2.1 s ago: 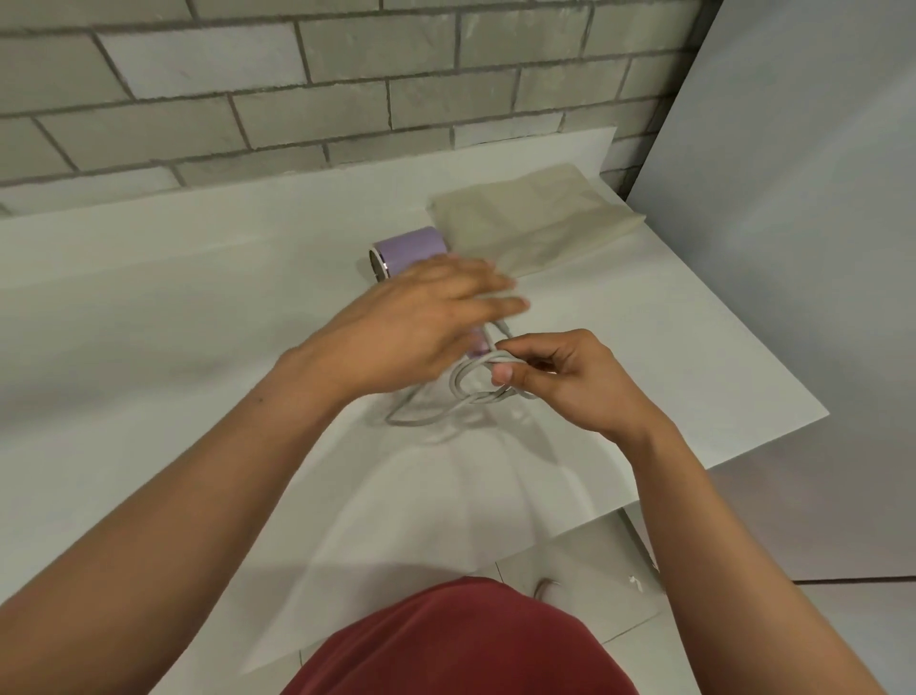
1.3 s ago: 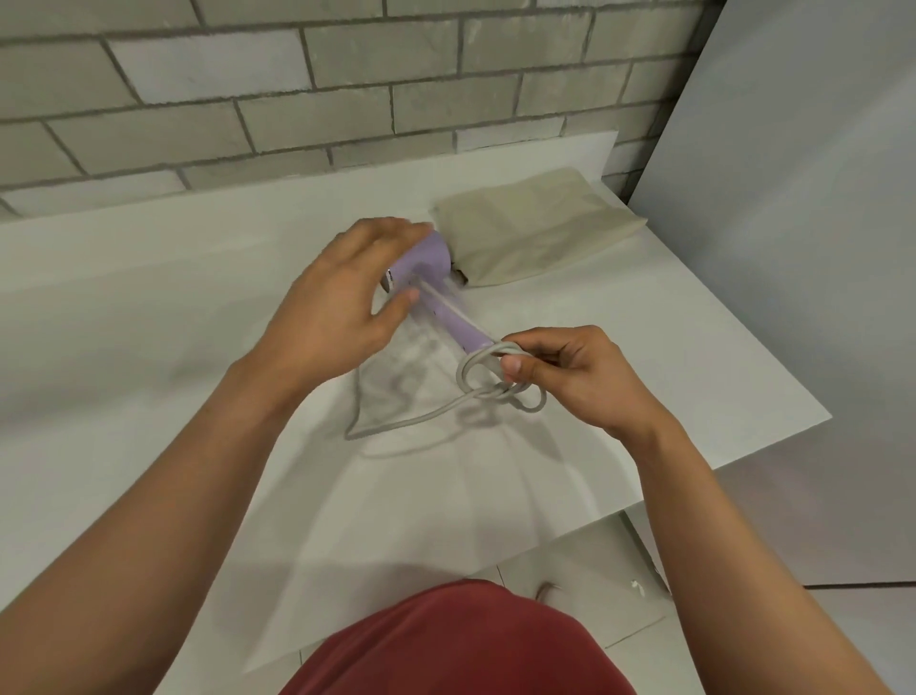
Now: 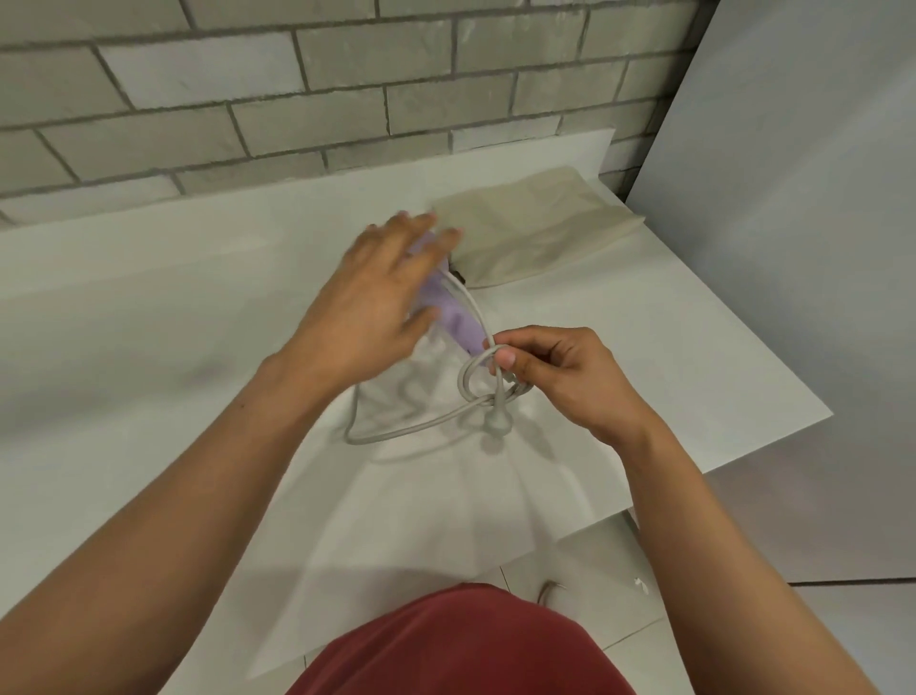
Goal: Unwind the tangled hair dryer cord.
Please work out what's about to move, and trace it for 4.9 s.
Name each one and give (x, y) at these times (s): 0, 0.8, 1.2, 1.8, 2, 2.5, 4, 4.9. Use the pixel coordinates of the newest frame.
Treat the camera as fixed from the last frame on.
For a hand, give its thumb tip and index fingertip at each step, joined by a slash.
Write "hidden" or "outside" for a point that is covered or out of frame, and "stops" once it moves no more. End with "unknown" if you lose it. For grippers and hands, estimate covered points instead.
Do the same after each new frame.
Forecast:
left hand: (434, 308)/(449, 240) (448, 280)/(466, 264) (320, 337)/(334, 321) (365, 471)/(380, 450) (370, 465)/(367, 412) (449, 413)/(465, 392) (481, 364)/(494, 348) (492, 342)/(494, 353)
right hand: (502, 351)/(489, 348) (523, 333)/(518, 309) (543, 329)/(533, 331) (534, 354)/(519, 350) (531, 350)/(514, 349) (522, 359)/(499, 354) (534, 359)/(528, 350) (517, 349)/(518, 338)

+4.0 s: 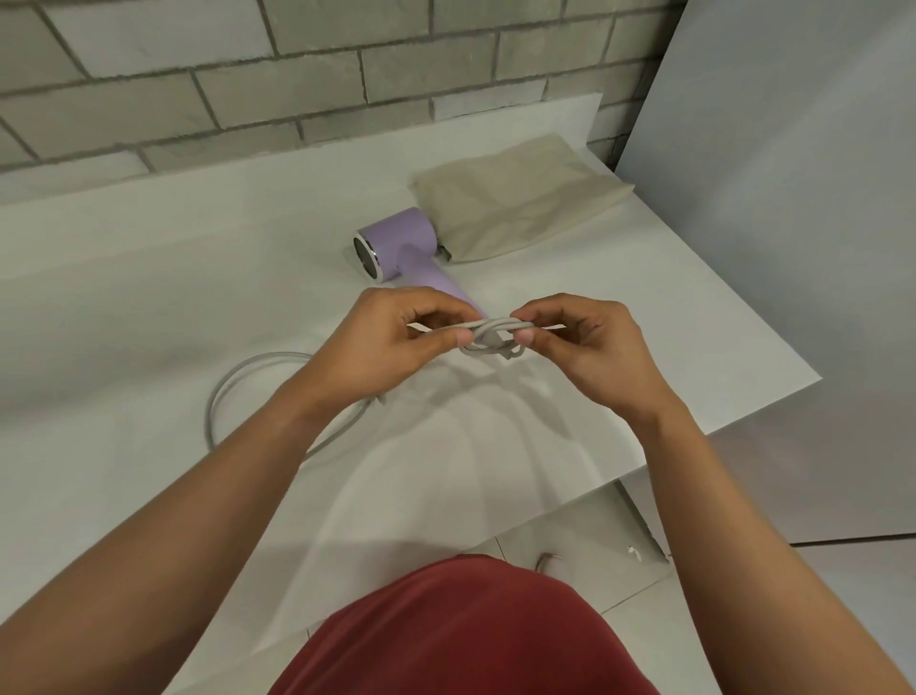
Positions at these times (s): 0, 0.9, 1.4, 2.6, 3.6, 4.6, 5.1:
purple hair dryer with grey cord: (441, 287) (428, 283) (454, 309) (418, 286) (447, 329) stops
left hand: (468, 337)/(481, 321) (479, 315)/(482, 327) (459, 298)/(461, 314) (468, 300)/(470, 320) (456, 287)/(455, 317) (443, 282)/(440, 311) (430, 280)/(439, 306)
right hand: (522, 332)/(516, 321) (505, 321)/(506, 310) (546, 314)/(551, 282) (513, 325)/(487, 288) (560, 276)/(563, 204) (540, 292)/(516, 243) (584, 190)/(577, 191)

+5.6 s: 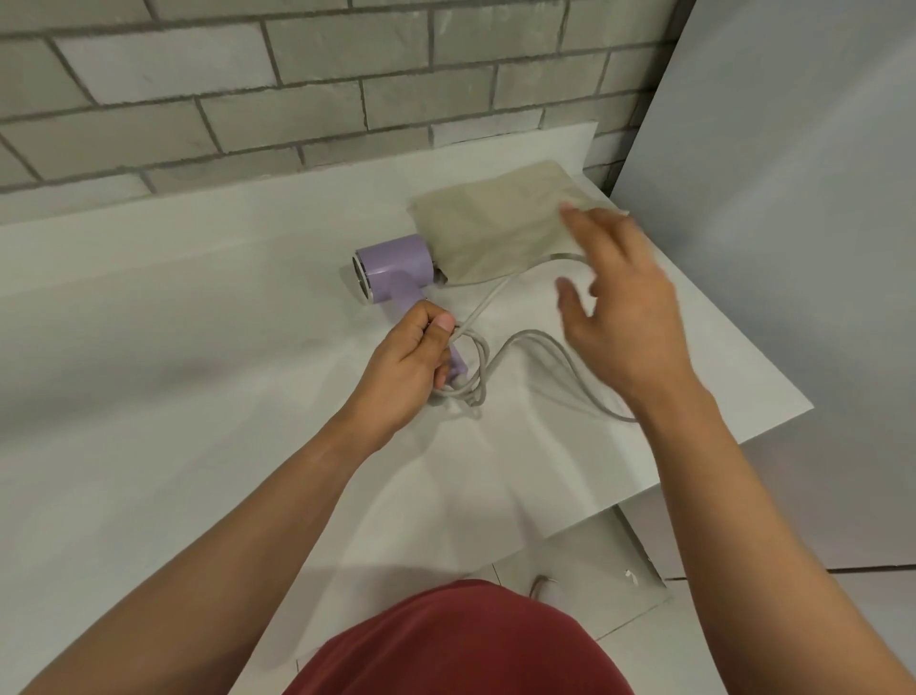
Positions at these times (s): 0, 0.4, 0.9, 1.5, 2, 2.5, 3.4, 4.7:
purple hair dryer with grey cord: (452, 357) (442, 356) (408, 370) (422, 326) (428, 321) (431, 319) (458, 309) (490, 323)
left hand: (445, 317)/(445, 347) (420, 312)/(431, 337) (413, 323)/(404, 356) (423, 358)/(407, 357) (416, 347)/(416, 336) (410, 344)/(399, 303) (478, 324)/(473, 324) (489, 288)/(484, 297)
right hand: (564, 280)/(561, 211) (526, 267)/(523, 256) (633, 276)/(631, 277) (588, 312)/(580, 285) (442, 393)/(428, 326) (486, 310)/(482, 295) (492, 325)/(485, 292) (504, 323)/(507, 313)

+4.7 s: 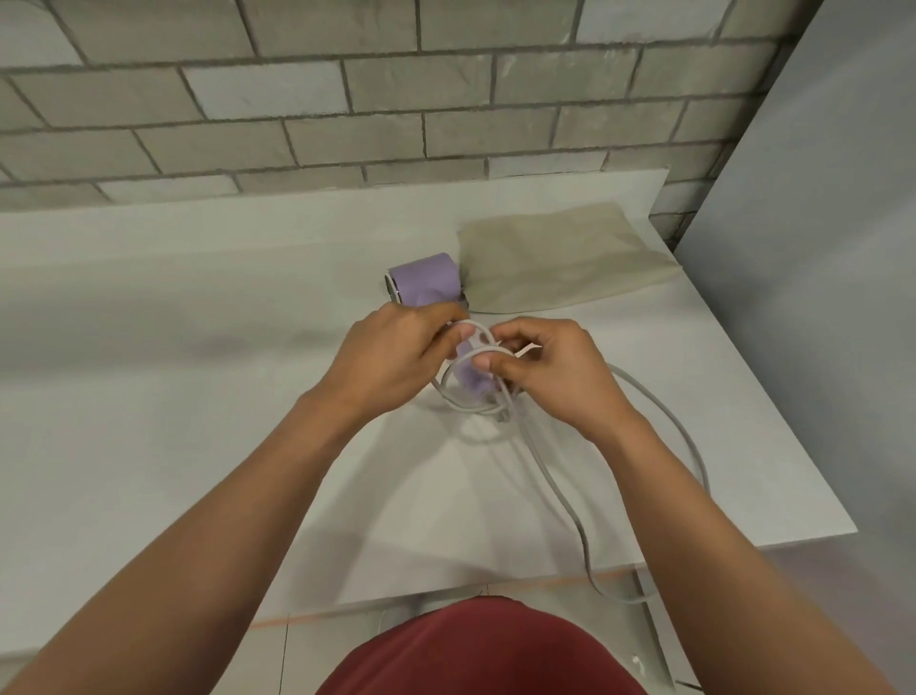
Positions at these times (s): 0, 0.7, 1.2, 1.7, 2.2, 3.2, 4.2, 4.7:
purple hair dryer with grey cord: (464, 355) (470, 346) (472, 338) (464, 337) (476, 358) (468, 345) (463, 332) (475, 342)
left hand: (465, 322)/(465, 330) (471, 309)/(455, 320) (460, 319)/(480, 272) (426, 237)/(435, 248) (476, 335)/(485, 324) (471, 294)/(470, 304) (405, 269)/(413, 276) (481, 339)/(487, 321)
right hand: (478, 358)/(484, 349) (499, 341)/(491, 365) (502, 342)/(491, 359) (500, 345)/(486, 350) (492, 344)/(485, 366) (522, 336)/(505, 345) (511, 341)/(497, 347) (508, 348)/(494, 357)

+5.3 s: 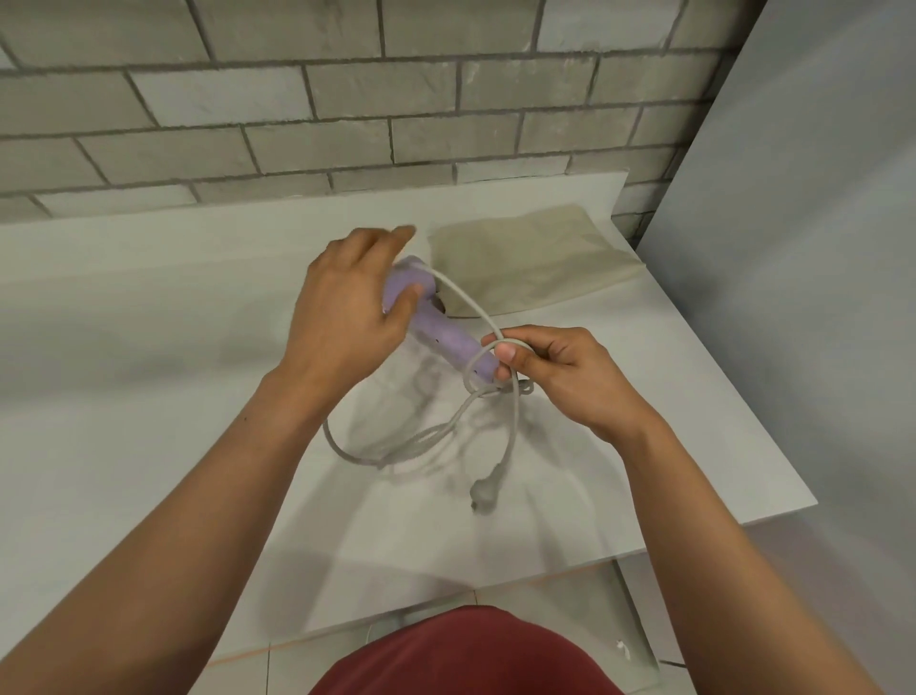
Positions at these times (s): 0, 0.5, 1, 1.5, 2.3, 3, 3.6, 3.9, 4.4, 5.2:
purple hair dryer with grey cord: (452, 338) (462, 347) (481, 360) (456, 338) (445, 338) (439, 334) (451, 353) (446, 364) (450, 344) (436, 328)
left hand: (411, 281)/(409, 233) (454, 291)/(454, 300) (474, 334)/(489, 312) (399, 308)/(437, 280) (403, 372)/(408, 354) (462, 416)/(469, 396) (480, 377)/(471, 363) (472, 377)/(466, 365) (454, 354)/(452, 369) (472, 347)/(479, 366)
right hand: (500, 342)/(484, 344) (507, 341)/(489, 351) (500, 338)/(482, 345) (507, 337)/(487, 324) (505, 334)/(486, 338) (490, 346)/(477, 342) (501, 386)/(503, 374) (505, 371)/(501, 352) (539, 348)/(532, 314) (526, 335)/(527, 325)

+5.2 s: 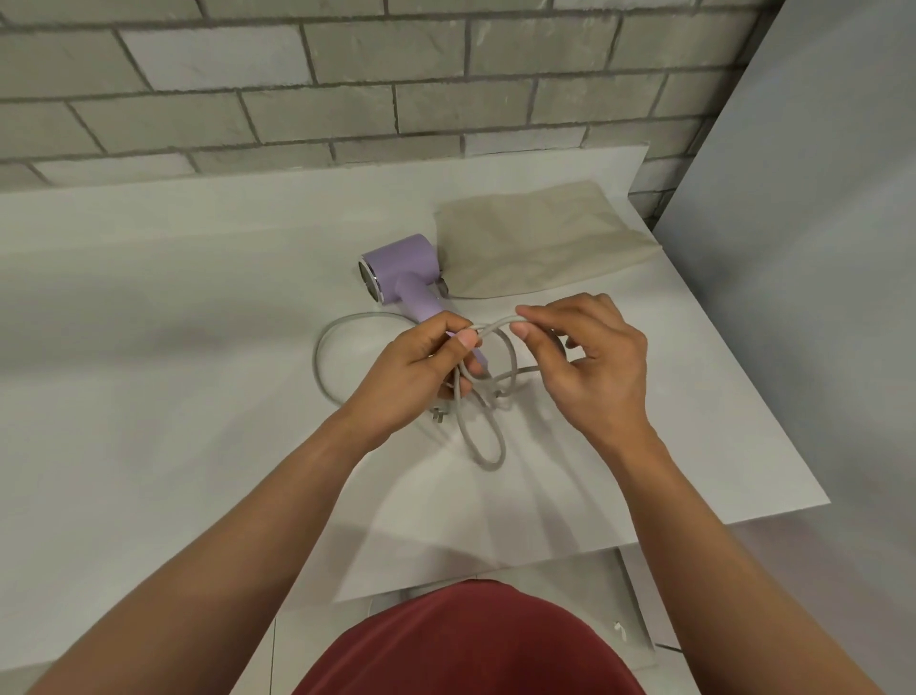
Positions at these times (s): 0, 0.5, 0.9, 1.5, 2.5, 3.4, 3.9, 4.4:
purple hair dryer with grey cord: (432, 310) (433, 315) (436, 319) (440, 318) (426, 318) (422, 315) (414, 309) (409, 310)
left hand: (469, 331)/(477, 351) (465, 328)/(471, 350) (471, 334)/(486, 355) (468, 333)/(491, 353) (470, 330)/(482, 359) (454, 324)/(458, 356) (448, 313)/(450, 364) (452, 333)/(441, 362)
right hand: (526, 319)/(528, 308) (577, 324)/(574, 300) (489, 353)/(486, 334) (592, 287)/(590, 278) (572, 314)/(564, 252) (608, 264)/(605, 249) (490, 307)/(489, 304) (567, 310)/(564, 253)

